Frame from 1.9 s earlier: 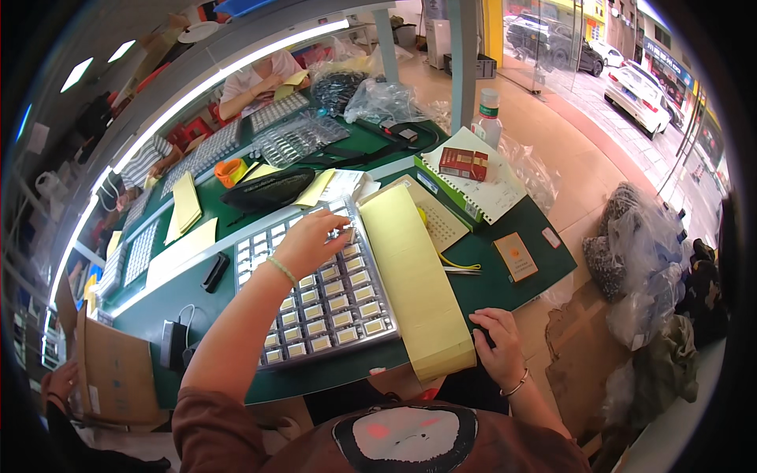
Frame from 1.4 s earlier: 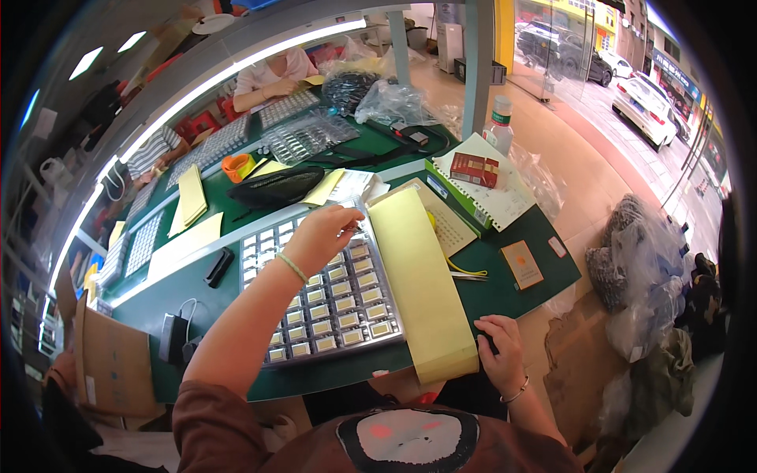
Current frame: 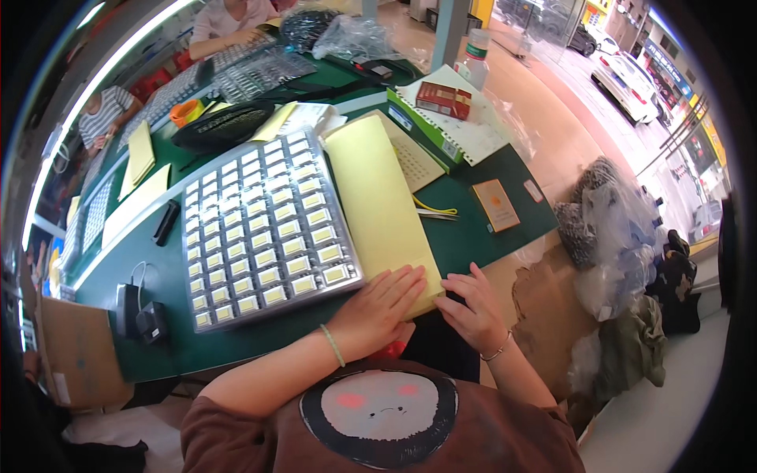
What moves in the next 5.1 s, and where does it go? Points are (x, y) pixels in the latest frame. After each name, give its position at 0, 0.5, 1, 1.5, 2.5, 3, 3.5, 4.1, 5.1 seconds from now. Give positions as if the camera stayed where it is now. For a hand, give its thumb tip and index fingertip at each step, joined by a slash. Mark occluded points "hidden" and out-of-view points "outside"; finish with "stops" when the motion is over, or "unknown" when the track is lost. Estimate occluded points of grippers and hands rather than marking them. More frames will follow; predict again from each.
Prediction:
long yellow sticker sheet: (381, 215) (383, 213) (379, 222) (379, 222) (379, 222) (379, 222) (379, 222) (385, 202) (360, 225)
small yellow sticker: hidden (448, 243) (294, 176) (293, 181) (290, 184) (289, 186) (277, 178) stops
left hand: (402, 323)/(425, 281) (397, 343)/(420, 288) (267, 221)/(272, 182) (274, 222)/(277, 185) (274, 220)/(285, 189) (274, 218)/(285, 188) (252, 214)/(258, 173) (405, 339)/(427, 307) (318, 311)/(332, 272)
right hand: (445, 310)/(437, 300) (454, 242)/(452, 234) (305, 166)/(304, 175) (307, 166)/(306, 180) (303, 170)/(306, 184) (318, 192)/(301, 181) (361, 176)/(348, 155) (447, 301)/(442, 285) (367, 188)/(364, 188)

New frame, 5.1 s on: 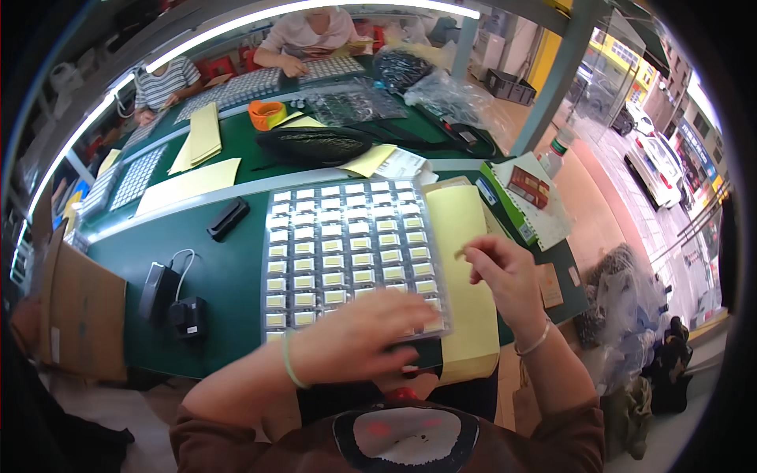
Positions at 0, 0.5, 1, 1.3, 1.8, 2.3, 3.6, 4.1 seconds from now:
long yellow sticker sheet: (466, 284) (466, 284) (466, 284) (466, 284) (466, 284) (466, 284) (457, 271) (463, 271)
small yellow sticker: (459, 253) (364, 227) (364, 229) (362, 229) (364, 230) (361, 231) (356, 222) (356, 222)
left hand: (408, 353)/(433, 321) (346, 262)/(352, 217) (347, 261)/(353, 220) (347, 262)/(354, 225) (352, 264)/(356, 233) (350, 262)/(355, 233) (449, 380)/(474, 355) (449, 364)/(477, 334)
right hand: (469, 254)/(463, 252) (382, 218)/(373, 228) (382, 219)/(373, 229) (381, 220)/(372, 230) (379, 221)/(372, 230) (384, 244)/(369, 228) (486, 356)/(488, 333) (484, 356)/(487, 333)

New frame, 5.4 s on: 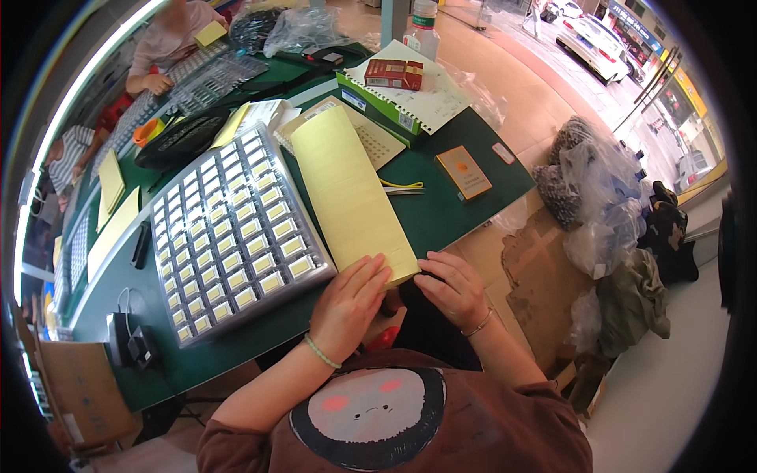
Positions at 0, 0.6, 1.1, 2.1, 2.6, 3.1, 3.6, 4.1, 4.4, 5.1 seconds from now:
long yellow sticker sheet: (349, 195) (341, 199) (274, 194) (274, 194) (274, 194) (274, 194) (274, 194) (350, 204) stops
small yellow sticker: hidden (422, 225) (214, 203) (218, 209) (215, 210) (215, 209) (214, 210) (202, 214) (202, 214) hidden
left hand: (377, 295)/(388, 271) (389, 326)/(395, 288) (190, 242)/(182, 207) (198, 241)/(189, 208) (201, 241)/(197, 210) (199, 239)/(198, 209) (192, 241)/(196, 214) (325, 372)/(349, 344) (361, 333)/(377, 307) (355, 329)/(370, 313)
right hand: (426, 286)/(420, 277) (439, 235)/(427, 227) (221, 185)/(216, 200) (222, 191)/(219, 205) (222, 193)/(220, 207) (224, 204)/(210, 190) (228, 211)/(210, 200) (422, 273)/(414, 244) (418, 277)/(415, 241) (426, 281)/(421, 269)

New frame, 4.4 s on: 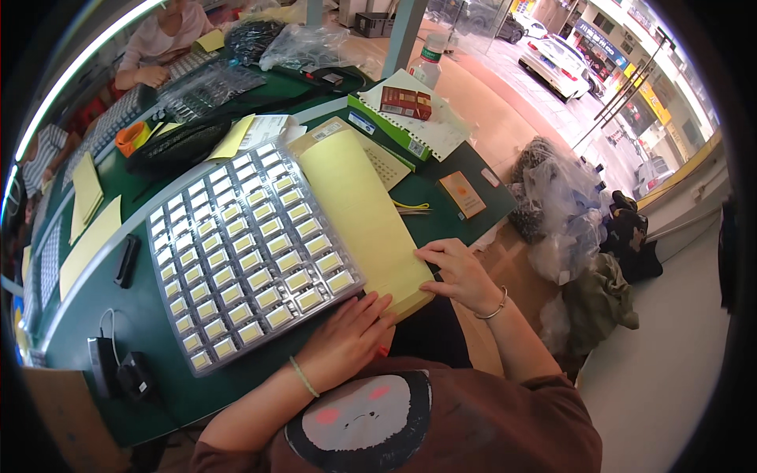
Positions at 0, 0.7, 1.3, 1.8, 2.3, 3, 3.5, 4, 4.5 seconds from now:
small yellow sticker: hidden hidden hidden hidden hidden (442, 275) (338, 337) (214, 232) (183, 244)
left hand: (374, 345)/(391, 318) (369, 341)/(385, 324) (365, 340)/(382, 324) (363, 340)/(380, 323) (363, 340)/(380, 323) (355, 365)/(369, 338) (332, 332)/(338, 320) (169, 275)/(168, 250) (182, 266)/(176, 243)
right hand: (423, 289)/(419, 256) (428, 292)/(427, 281) (432, 291)/(425, 280) (428, 291)/(423, 276) (441, 292)/(442, 286) (443, 277)/(443, 267) (359, 324)/(356, 318) (255, 214)/(243, 224) (213, 218)/(207, 234)

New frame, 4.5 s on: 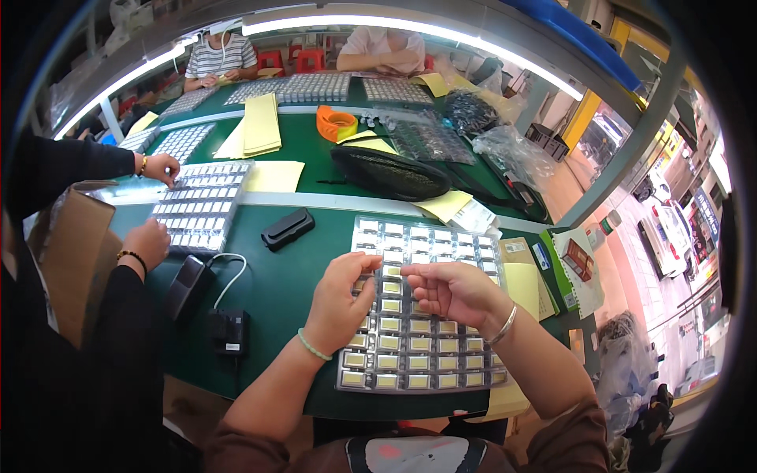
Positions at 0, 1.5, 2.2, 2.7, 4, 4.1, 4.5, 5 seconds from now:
long yellow sticker sheet: (520, 319) (520, 319) (520, 319) (520, 319) (497, 329) stops
small yellow sticker: (393, 271) (394, 271) (391, 271) (427, 280) stops
left hand: (368, 282)/(375, 261) (372, 287)/(388, 262) (367, 283)/(383, 254) (417, 413)/(449, 381) (465, 416)/(502, 402) (465, 416)/(501, 403) (480, 417)/(510, 395) (481, 407)/(508, 392)
right hand: (420, 265)/(402, 271) (412, 279)/(402, 270) (412, 292)/(399, 265) (540, 367)/(544, 350) (510, 407)/(517, 398) stops

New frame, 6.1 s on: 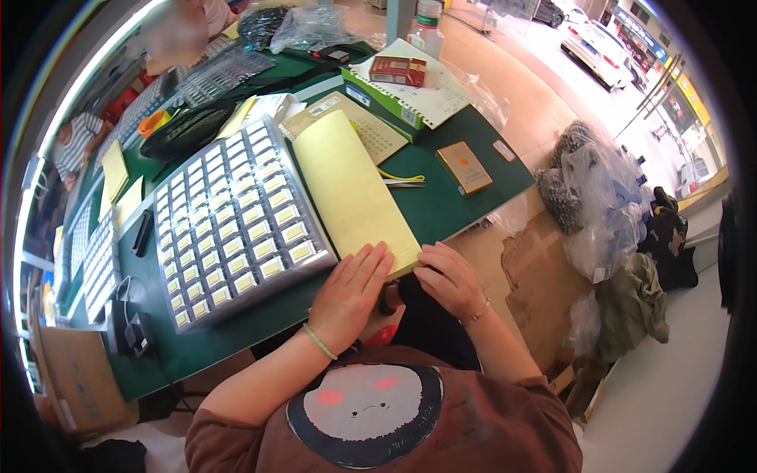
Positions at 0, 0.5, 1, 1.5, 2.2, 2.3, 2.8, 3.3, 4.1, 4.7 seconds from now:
long yellow sticker sheet: (355, 194) (333, 182) stops
small yellow sticker: hidden (328, 184) (189, 213) (184, 222) (187, 223) (187, 223) (184, 224) (180, 225) (175, 215) hidden
left hand: (374, 286)/(389, 256) (306, 314)/(305, 292) (174, 239)/(166, 219) (176, 240)/(167, 221) (176, 242)/(166, 223) (177, 242)/(167, 223) (172, 242)/(167, 226) (174, 242)/(168, 225) (174, 239)/(162, 221) (170, 191)/(185, 180)
right hand: (422, 278)/(419, 269) (357, 195)/(336, 189) (193, 203)/(189, 211) (188, 210)/(185, 219) (189, 214)/(188, 220) (189, 214)/(189, 221) (188, 217)/(190, 222) (190, 231)/(172, 218) (249, 168)/(240, 134) (347, 245)/(358, 213)

